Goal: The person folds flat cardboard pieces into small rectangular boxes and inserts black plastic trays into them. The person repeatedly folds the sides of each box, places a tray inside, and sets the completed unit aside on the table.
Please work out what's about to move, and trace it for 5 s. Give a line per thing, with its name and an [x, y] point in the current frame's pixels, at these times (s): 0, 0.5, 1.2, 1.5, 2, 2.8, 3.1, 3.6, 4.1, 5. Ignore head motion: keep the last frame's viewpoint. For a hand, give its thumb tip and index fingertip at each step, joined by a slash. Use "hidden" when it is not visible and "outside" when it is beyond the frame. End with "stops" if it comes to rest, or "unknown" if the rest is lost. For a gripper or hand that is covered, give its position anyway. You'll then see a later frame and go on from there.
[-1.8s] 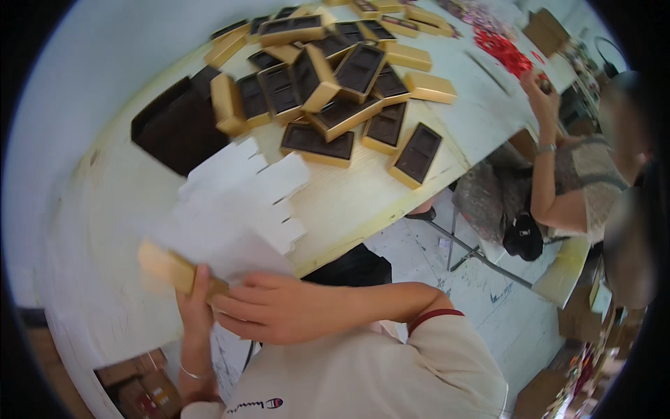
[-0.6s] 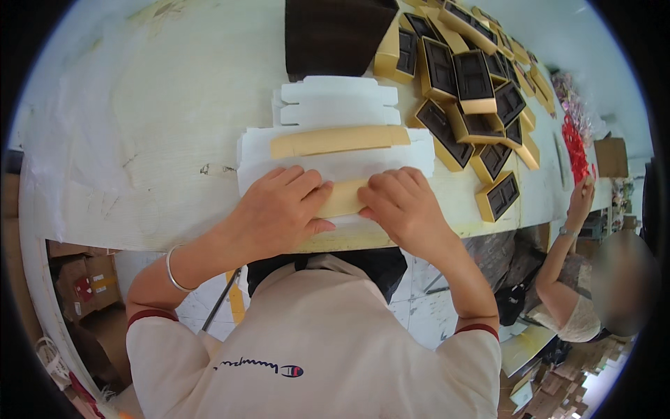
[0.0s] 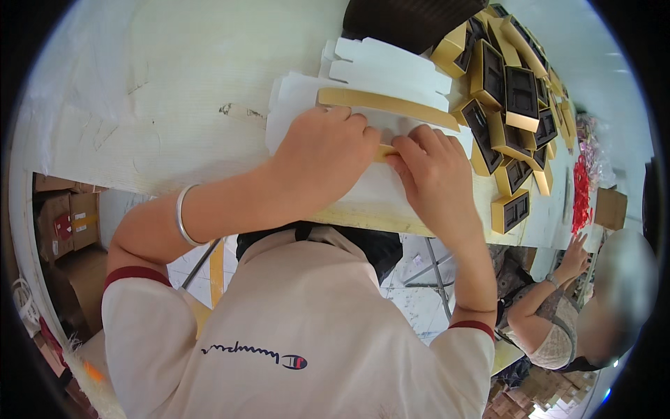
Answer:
gold and white cardboard box: [377, 128] [381, 143] [380, 142] [384, 128] [386, 129] [386, 118] [387, 116] [386, 107] [380, 112] [396, 112]
left hand: [355, 157]/[354, 150] [350, 116]/[351, 103] [334, 185]/[361, 160] [359, 179]/[366, 162] [370, 177]/[361, 170] [381, 161]/[392, 135] [383, 160]/[387, 132] [380, 160]/[388, 121] [351, 166]/[362, 156] [347, 137]/[360, 126]
right hand: [394, 160]/[399, 157] [394, 175]/[397, 169] [391, 190]/[393, 176] [377, 179]/[385, 172] [373, 215]/[386, 188] [385, 185]/[401, 158] [389, 176]/[408, 147] [383, 177]/[394, 152] [378, 178]/[381, 163] [422, 153]/[424, 136]

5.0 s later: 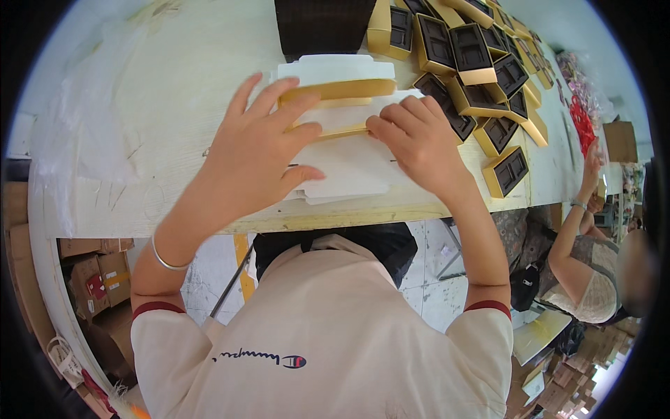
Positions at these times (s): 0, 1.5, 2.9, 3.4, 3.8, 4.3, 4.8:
gold and white cardboard box: [340, 113] [333, 147] [329, 136] [321, 144] [313, 148] [311, 151] [334, 158]
left hand: [303, 149]/[310, 137] [334, 198]/[335, 195] [329, 199]/[324, 184] [321, 105]/[315, 96] [309, 107]/[306, 104] [294, 112]/[302, 103] [292, 185]/[300, 120]
right hand: [383, 141]/[376, 125] [367, 208]/[354, 175] [356, 197]/[347, 195] [348, 200]/[341, 195] [340, 207]/[335, 203] [329, 209]/[330, 202] [417, 109]/[400, 86]

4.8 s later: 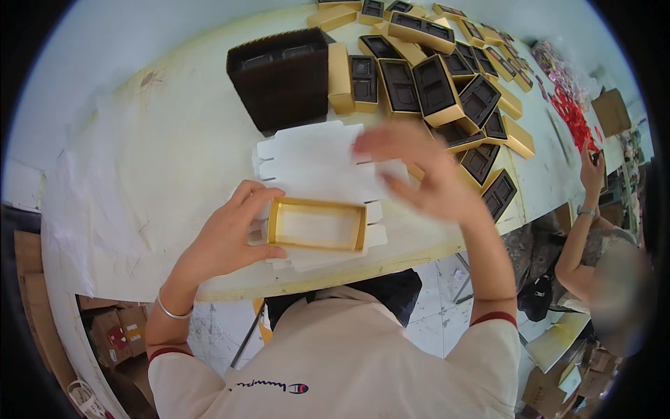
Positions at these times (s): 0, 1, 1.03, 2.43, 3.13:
gold and white cardboard box: [317, 225] [324, 216] [323, 216] [327, 215] [334, 218]
black plastic tray: hidden [386, 214] [388, 215] [328, 213] [334, 216]
left hand: [284, 254]/[282, 195] [301, 248]/[290, 192] [302, 248]/[292, 191] [341, 256]/[333, 186] [331, 264]/[328, 195]
right hand: [381, 172]/[359, 158] [421, 174]/[407, 165] [416, 189]/[406, 187] [381, 236]/[365, 216] [344, 289]/[347, 237]

